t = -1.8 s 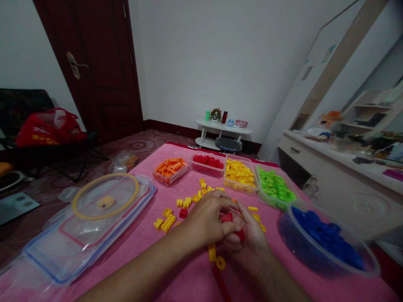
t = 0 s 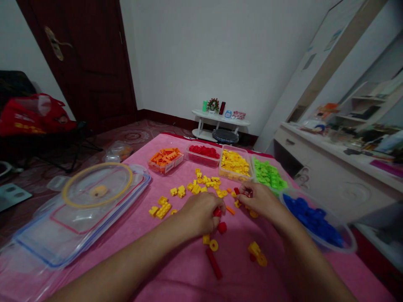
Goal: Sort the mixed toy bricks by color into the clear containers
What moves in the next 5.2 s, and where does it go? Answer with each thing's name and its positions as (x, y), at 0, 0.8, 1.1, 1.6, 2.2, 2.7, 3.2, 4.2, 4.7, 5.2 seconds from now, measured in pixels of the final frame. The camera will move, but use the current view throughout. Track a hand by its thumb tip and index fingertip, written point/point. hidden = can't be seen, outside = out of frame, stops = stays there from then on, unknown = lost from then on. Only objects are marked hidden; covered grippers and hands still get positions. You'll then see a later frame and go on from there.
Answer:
long red brick: (214, 263) (214, 263) (214, 263) (214, 263) (209, 258) (217, 228) hidden hidden hidden hidden
handful of red bricks: (218, 213) (200, 181) (204, 191) (198, 186) (197, 187) (201, 192) (202, 198) (198, 188) (195, 138) hidden
left hand: (215, 218)/(223, 217) (203, 176)/(206, 174) (205, 178)/(210, 180) (200, 178)/(203, 178) (200, 180)/(203, 179) (204, 181)/(209, 183) (207, 186)/(211, 188) (202, 177)/(202, 178) (195, 131)/(195, 131) unknown
right hand: (241, 196)/(244, 199) (220, 202)/(218, 202) (222, 190)/(222, 193) (213, 225)/(204, 225) (216, 267)/(210, 267) (227, 236)/(223, 233) (249, 234)/(243, 231) (227, 184)/(227, 190) (236, 181)/(236, 188) (238, 188)/(235, 190)

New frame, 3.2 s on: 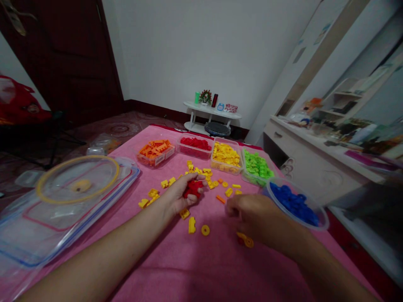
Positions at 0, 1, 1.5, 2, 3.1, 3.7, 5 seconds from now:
handful of red bricks: (193, 189) (188, 179) (186, 129) hidden hidden hidden hidden
thin orange brick: (220, 200) (220, 200) (220, 200) (220, 200) (225, 178) hidden hidden
left hand: (198, 177)/(202, 178) (193, 169)/(193, 169) (186, 122)/(186, 122) unknown
right hand: (238, 220)/(232, 218) (217, 175)/(217, 180) (226, 171)/(226, 178) (228, 178)/(225, 180) (225, 178)/(221, 175) (215, 173)/(212, 173) (211, 180)/(207, 184)

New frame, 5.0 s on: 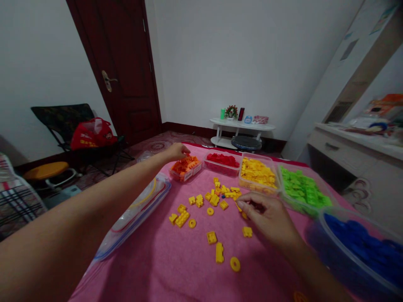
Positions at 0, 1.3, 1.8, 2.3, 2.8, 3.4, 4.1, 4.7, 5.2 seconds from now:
tiny blue piece: (223, 196) (223, 196) (223, 196) hidden hidden hidden (252, 181) (255, 183) hidden
left hand: (185, 157)/(190, 154) (185, 156)/(188, 153) (185, 159)/(191, 160) (232, 194)/(239, 191) (209, 184)/(216, 182) (214, 196)/(218, 194) (200, 176)/(204, 171) (213, 198)/(216, 196) (213, 199)/(217, 197)
right hand: (240, 202)/(236, 207) (240, 204)/(238, 210) (246, 200)/(242, 203) (255, 195)/(253, 197) (252, 206)/(244, 202) (226, 195)/(223, 195) (252, 183)/(252, 181) (256, 186)/(256, 182) (342, 211)/(342, 206)

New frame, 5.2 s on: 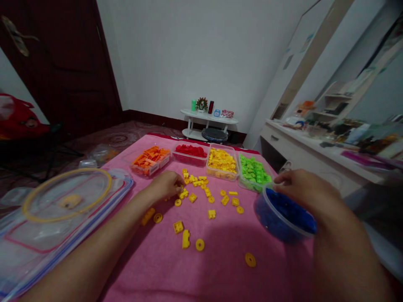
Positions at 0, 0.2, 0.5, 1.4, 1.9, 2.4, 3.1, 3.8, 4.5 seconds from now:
oblong yellow brick: (186, 239) (186, 239) (186, 239) (186, 239) (186, 239) (186, 239) (186, 239) (186, 239) (191, 211)
yellow wheel piece: (200, 244) (200, 244) (200, 244) (200, 244) (200, 244) (200, 244) (200, 244) (200, 244) (204, 222)
handful of yellow bricks: hidden hidden (185, 196) (205, 176) (215, 183) hidden hidden hidden hidden
left hand: (181, 190)/(185, 187) (183, 194)/(188, 191) (187, 202)/(192, 192) (205, 176)/(209, 168) (199, 179)/(203, 172) (183, 183)/(187, 172) (162, 144)/(168, 141) (184, 180)/(189, 181) (187, 218)/(193, 214)
right hand: (276, 185)/(276, 181) (248, 190)/(243, 186) (232, 201)/(226, 197) (210, 176)/(205, 175) (218, 172)/(213, 175) unknown

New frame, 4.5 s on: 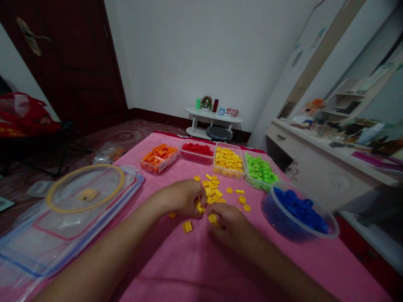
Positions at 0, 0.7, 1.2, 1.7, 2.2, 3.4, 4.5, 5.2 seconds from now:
handful of yellow bricks: hidden (223, 198) (234, 196) (232, 147) hidden hidden hidden hidden
handful of yellow bricks: hidden hidden hidden hidden (197, 184) (210, 179) hidden hidden
left hand: (197, 213)/(202, 210) (219, 187)/(227, 178) (211, 177)/(214, 173) (196, 177)/(199, 174) (200, 188)/(202, 181) (206, 168)/(209, 160) (198, 183)/(202, 176) (197, 184)/(201, 181)
right hand: (216, 225)/(207, 219) (224, 189)/(221, 188) (231, 181)/(230, 184) (237, 132)/(236, 137) (219, 170)/(216, 167) (216, 169)/(211, 173) unknown

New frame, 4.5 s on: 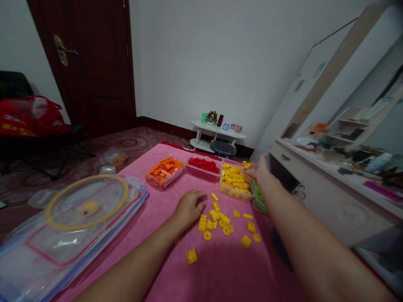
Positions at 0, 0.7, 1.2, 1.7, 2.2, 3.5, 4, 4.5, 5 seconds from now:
handful of yellow bricks: hidden hidden hidden (215, 215) (214, 214) (229, 213) (227, 213) (245, 183) hidden
left hand: (205, 203)/(208, 196) (203, 204)/(207, 201) (202, 202)/(206, 201) (207, 201)/(208, 205) (217, 223)/(215, 217) (231, 211)/(234, 206) (222, 205)/(227, 200) (204, 189)/(209, 186) (197, 208)/(197, 203)

